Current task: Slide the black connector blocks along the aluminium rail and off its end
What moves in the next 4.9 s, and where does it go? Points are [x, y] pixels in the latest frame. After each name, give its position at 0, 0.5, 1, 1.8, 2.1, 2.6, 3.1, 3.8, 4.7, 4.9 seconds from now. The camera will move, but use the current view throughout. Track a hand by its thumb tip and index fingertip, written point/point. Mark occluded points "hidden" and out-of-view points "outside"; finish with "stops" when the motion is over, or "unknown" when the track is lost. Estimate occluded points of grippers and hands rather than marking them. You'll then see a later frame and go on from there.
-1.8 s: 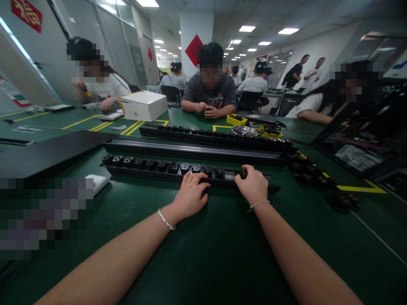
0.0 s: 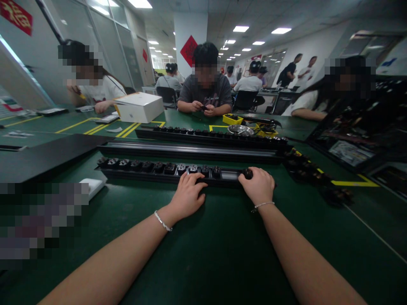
black connector block: [249, 174] [250, 173] [251, 174] [253, 173] [256, 172] [257, 173] [259, 173] [262, 173] [264, 175] [265, 175]
right hand: [243, 175]/[246, 171] [245, 175]/[248, 169] [246, 175]/[249, 169] [247, 174]/[252, 168] [248, 175]/[254, 168] [249, 174]/[256, 168] [251, 175]/[259, 168] [255, 175]/[263, 165] [256, 175]/[268, 171] [257, 175]/[267, 171]

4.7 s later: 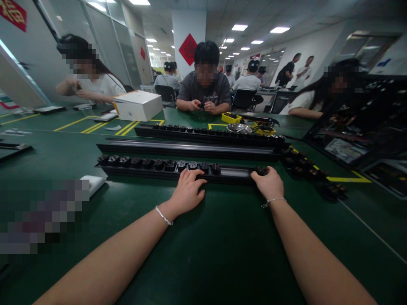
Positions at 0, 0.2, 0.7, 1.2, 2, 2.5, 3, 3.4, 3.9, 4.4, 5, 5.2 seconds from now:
black connector block: [262, 171] [263, 171] [264, 171] [267, 171] [273, 171] [291, 176] [310, 181] hidden hidden hidden hidden hidden
black connector block: [216, 169] [216, 169] [216, 169] [216, 169] [216, 169] [216, 169] [216, 169] [216, 169] [219, 169] [221, 170] [223, 169] [224, 169]
right hand: [254, 172]/[266, 167] [255, 172]/[265, 168] [256, 172]/[266, 167] [259, 173]/[267, 167] [264, 173]/[270, 169] unknown

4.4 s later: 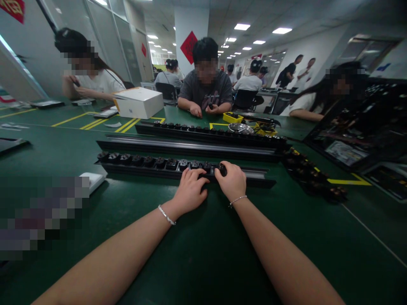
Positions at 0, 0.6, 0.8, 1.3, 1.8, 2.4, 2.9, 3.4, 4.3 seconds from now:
black connector block: [223, 169] [225, 169] [226, 169] [229, 169] [230, 169] [233, 170] [234, 170] [236, 170] [240, 170]
right hand: [217, 169]/[219, 165] [220, 169]/[222, 165] [222, 170]/[223, 165] [225, 170]/[226, 165] [226, 170]/[227, 165] [229, 170]/[230, 166] [229, 170]/[231, 167] [231, 170]/[233, 167] [233, 170]/[237, 167]

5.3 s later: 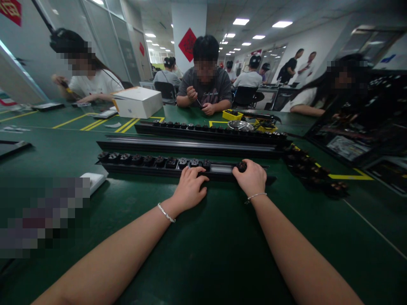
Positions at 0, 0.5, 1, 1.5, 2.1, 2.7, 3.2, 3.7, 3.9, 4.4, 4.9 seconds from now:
black connector block: [242, 166] [243, 166] [245, 167] [247, 167] [248, 167] [251, 167] [252, 167] [254, 167] [255, 167] [256, 167] [259, 167]
right hand: [237, 168]/[241, 162] [238, 168]/[243, 161] [240, 168]/[245, 160] [241, 168]/[245, 161] [243, 168]/[246, 161] [246, 169]/[250, 162] [247, 169]/[251, 162] [249, 169]/[253, 162] [249, 169]/[254, 164] [250, 169]/[254, 163] [253, 169]/[257, 163]

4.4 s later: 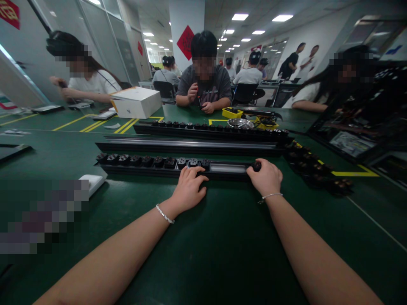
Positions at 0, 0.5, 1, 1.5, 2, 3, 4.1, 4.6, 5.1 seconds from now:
black connector block: [257, 165] [259, 165] [261, 166] [263, 165] [265, 165] [272, 167] [286, 169] hidden hidden
right hand: [251, 167]/[255, 162] [253, 167]/[258, 161] [254, 168]/[260, 159] [256, 168]/[262, 159] [259, 168]/[264, 159] [262, 168]/[269, 163] [275, 170]/[282, 165] unknown

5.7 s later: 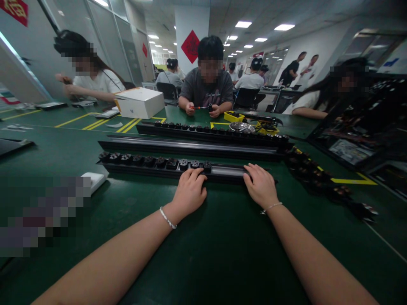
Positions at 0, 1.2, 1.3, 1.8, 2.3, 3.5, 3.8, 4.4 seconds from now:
black connector block: [207, 167] [214, 168] [214, 167] [215, 168] [218, 169] [227, 169] [233, 168] [236, 169]
left hand: [203, 186]/[207, 179] [207, 192]/[209, 188] [207, 192]/[210, 188] [206, 191]/[212, 178] [205, 190]/[211, 174] stops
right hand: [244, 174]/[243, 167] [227, 183]/[219, 172] [227, 183]/[217, 173] [228, 183]/[220, 173] [229, 183]/[221, 173] [231, 176]/[229, 175] [235, 173]/[234, 176] [230, 170]/[235, 164]

